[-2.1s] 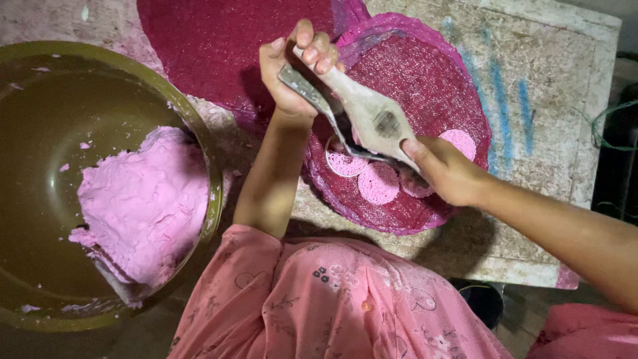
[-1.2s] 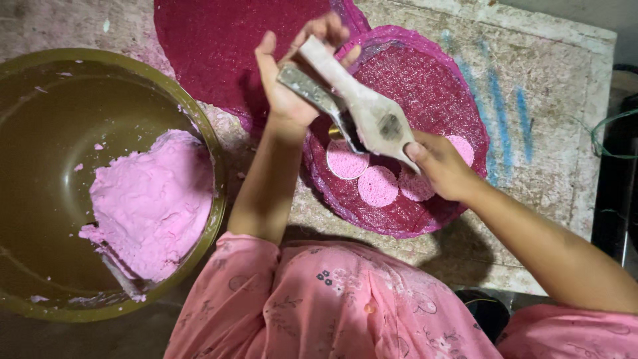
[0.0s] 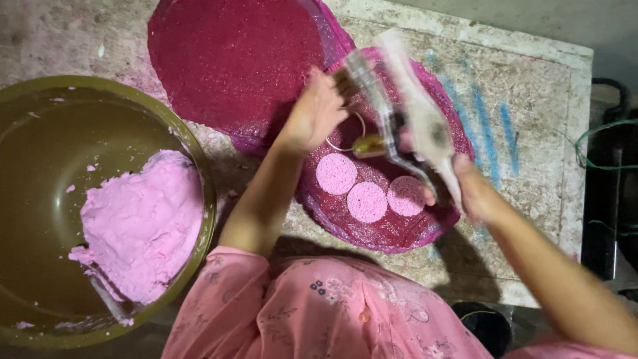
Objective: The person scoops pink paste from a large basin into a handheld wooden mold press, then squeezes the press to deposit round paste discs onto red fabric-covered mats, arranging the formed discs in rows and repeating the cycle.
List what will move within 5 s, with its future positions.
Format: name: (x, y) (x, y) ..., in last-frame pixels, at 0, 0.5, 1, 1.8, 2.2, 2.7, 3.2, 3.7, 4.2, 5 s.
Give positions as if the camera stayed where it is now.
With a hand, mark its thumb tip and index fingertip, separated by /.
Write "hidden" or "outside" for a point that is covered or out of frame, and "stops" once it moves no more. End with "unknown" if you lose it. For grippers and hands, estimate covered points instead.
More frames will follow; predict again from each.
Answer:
wooden mold press with brass nozzle: (409, 125) (347, 103) (357, 94) (358, 96) (365, 84) (399, 62) (489, 109) (516, 179) (317, 357) (92, 238)
thin white ring mold: (345, 130) (345, 130) (345, 130) (345, 130) (345, 130) (345, 130) (343, 127) (401, 158) stops
left hand: (313, 70)/(367, 62) (243, 32)/(280, 51) (266, 22)/(298, 44) (270, 29)/(301, 46) (287, 32)/(348, 42) (328, 120)/(308, 76) (353, 150)/(331, 89) (422, 204)/(447, 128) outside/(336, 343) (124, 282)/(139, 271)
right hand: (465, 156)/(418, 163) (390, 110)/(396, 146) (398, 102)/(409, 125) (399, 103)/(411, 129) (404, 98)/(408, 129) (430, 85)/(409, 111) (504, 154)/(468, 145) (510, 241)/(483, 227) (387, 358)/(380, 286) (109, 183)/(41, 185)

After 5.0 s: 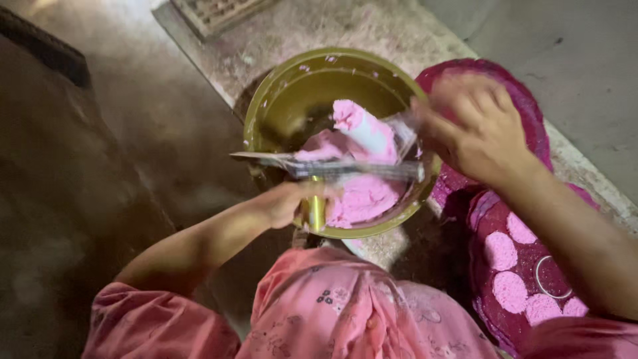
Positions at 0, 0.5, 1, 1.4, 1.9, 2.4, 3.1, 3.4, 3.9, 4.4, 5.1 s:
wooden mold press with brass nozzle: (334, 160) (264, 139) (270, 140) (278, 133) (343, 157) (323, 130) (318, 123) (340, 152) (329, 144) (323, 146) (323, 137)
long flat metal spatula: hidden (301, 163) (344, 178) (391, 194) (378, 177) (364, 159) (385, 165) (390, 156) (400, 140) (389, 150) (357, 150)
left hand: (326, 200)/(331, 201) (280, 141)/(262, 120) (287, 143)/(270, 121) (288, 143)/(272, 117) (356, 175)/(354, 144) (337, 147)/(323, 115) (322, 122)/(303, 81) (343, 164)/(347, 131) (340, 163)/(335, 143) (336, 144)/(330, 104) (335, 151)/(321, 106)
right hand: (431, 143)/(418, 119) (323, 180)/(329, 181) (354, 180)/(352, 182) (408, 195)/(391, 192) (400, 172)/(389, 163) (381, 182)/(371, 149) (402, 177)/(387, 164) (383, 180)/(381, 168) (420, 155)/(402, 138) (437, 177)/(422, 160) (373, 166)/(363, 149)

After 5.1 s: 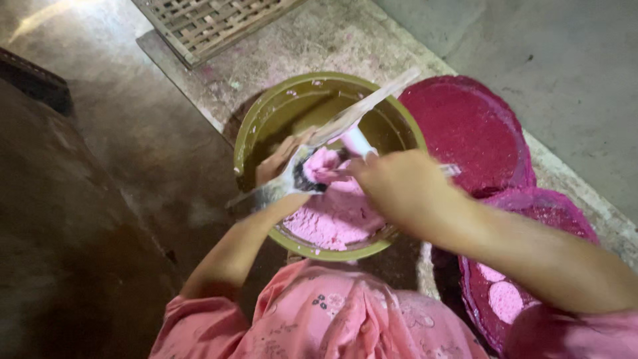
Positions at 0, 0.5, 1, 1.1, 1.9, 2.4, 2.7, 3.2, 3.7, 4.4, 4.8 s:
wooden mold press with brass nozzle: (314, 160) (304, 152) (289, 138) (284, 136) (237, 80) (466, 250) (489, 331) (603, 334) outside (611, 333) (595, 297)
thin white ring mold: (547, 284) (547, 284) (547, 284) (547, 284) (547, 284) (547, 284) (547, 284) (547, 284) (524, 272) (537, 274) (547, 275)
long flat metal spatula: (349, 173) (358, 160) (312, 122) (325, 174) (314, 200) (305, 204) (299, 207) stops
left hand: (326, 173)/(311, 129) (306, 157)/(292, 118) (294, 140)/(270, 120) (293, 133)/(266, 110) (262, 119)/(263, 109) (423, 268)/(438, 240) (455, 335)/(473, 311) (564, 331)/(587, 310) (498, 269)/(505, 264) (592, 245)/(632, 248) (565, 213)/(586, 210)
right hand: (365, 188)/(355, 172) (402, 184)/(385, 164) (370, 175)/(344, 134) (341, 198)/(326, 162) (335, 194)/(320, 164) (594, 278)/outside outside outside/(575, 358) outside outside outside/(580, 346)

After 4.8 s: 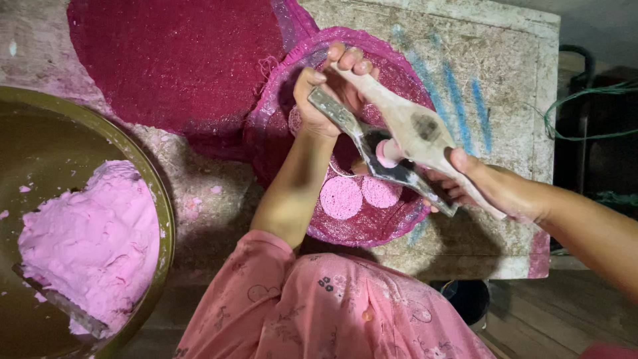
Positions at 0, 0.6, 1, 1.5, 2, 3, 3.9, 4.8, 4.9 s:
wooden mold press with brass nozzle: (401, 142) (387, 139) (367, 120) (375, 121) (376, 117) (544, 171) (396, 104) (393, 105) (403, 107)
thin white ring mold: (347, 160) (347, 160) (347, 160) (347, 160) (347, 160) (384, 121) (384, 129) stops
left hand: (321, 74)/(333, 58) (316, 72)/(324, 65) (297, 34)/(306, 39) (303, 45)/(319, 45) (271, 21)/(322, 13) (385, 142)/(377, 82) (306, 17)/(335, 40) (315, 20)/(344, 43) (327, 28)/(353, 47)
right hand: (457, 152)/(426, 176) (433, 152)/(418, 189) (407, 144)/(402, 175) (419, 144)/(416, 175) (426, 159)/(397, 153) (559, 230)/(518, 180) (439, 118)/(433, 146) (430, 121)/(432, 148) (441, 118)/(442, 148)

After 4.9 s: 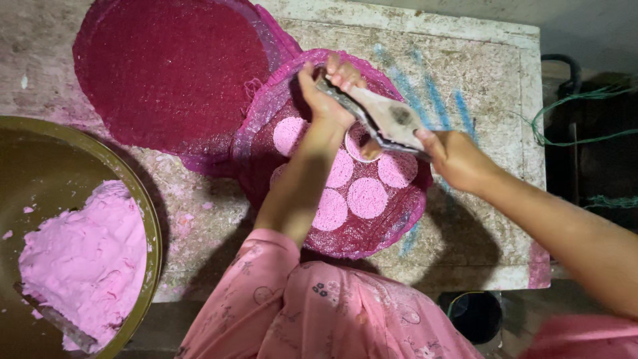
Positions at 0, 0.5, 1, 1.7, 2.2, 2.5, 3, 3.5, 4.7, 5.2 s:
wooden mold press with brass nozzle: (382, 120) (382, 99) (464, 106) (404, 199) outside outside outside outside outside outside
thin white ring mold: (365, 143) (365, 143) (366, 141) (329, 104) stops
long flat metal spatula: (60, 321) (60, 321) (60, 321) (60, 321) (60, 321) (60, 321) (60, 321) hidden outside outside
left hand: (305, 50)/(330, 66) (301, 30)/(331, 48) (368, 162)/(362, 101) (384, 253)/(436, 188) (225, 349)/(243, 332) (74, 358)/(97, 341) outside outside (15, 226)/(31, 224) outside
right hand: (419, 129)/(425, 157) (418, 115)/(422, 128) (493, 163)/(451, 151) (426, 247)/(433, 222) outside/(295, 346) outside/(244, 337) (21, 295)/outside (52, 247)/(59, 240) (48, 227)/(26, 204) (58, 244)/(32, 233)

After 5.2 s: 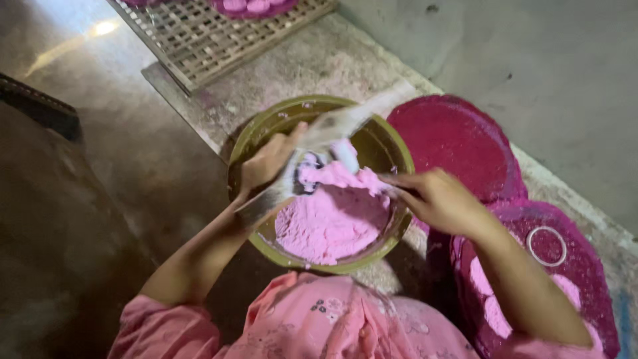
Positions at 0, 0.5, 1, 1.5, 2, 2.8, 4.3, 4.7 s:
wooden mold press with brass nozzle: (311, 160) (282, 156) (275, 146) (285, 158) (219, 129) (381, 253) (621, 332) (540, 297)
long flat metal spatula: (371, 182) (357, 165) (336, 164) (349, 183) (334, 195) (255, 207) stops
round red mesh mat with purple rim: (533, 284) (533, 284) (533, 284) (533, 284) (533, 284) (533, 284) (500, 287) (526, 294)
left hand: (309, 165)/(299, 125) (301, 175)/(296, 158) (288, 162)/(272, 136) (295, 160)/(270, 124) (246, 158)/(236, 135) (383, 269)/(396, 248) (444, 257)/(422, 224) (493, 182)/(558, 201)
right hand: (389, 194)/(378, 178) (385, 193)/(362, 161) (369, 199)/(355, 180) (361, 197)/(362, 198) (361, 216)/(334, 188) (419, 285)/(429, 266) outside/(566, 348) (578, 330)/(522, 340)

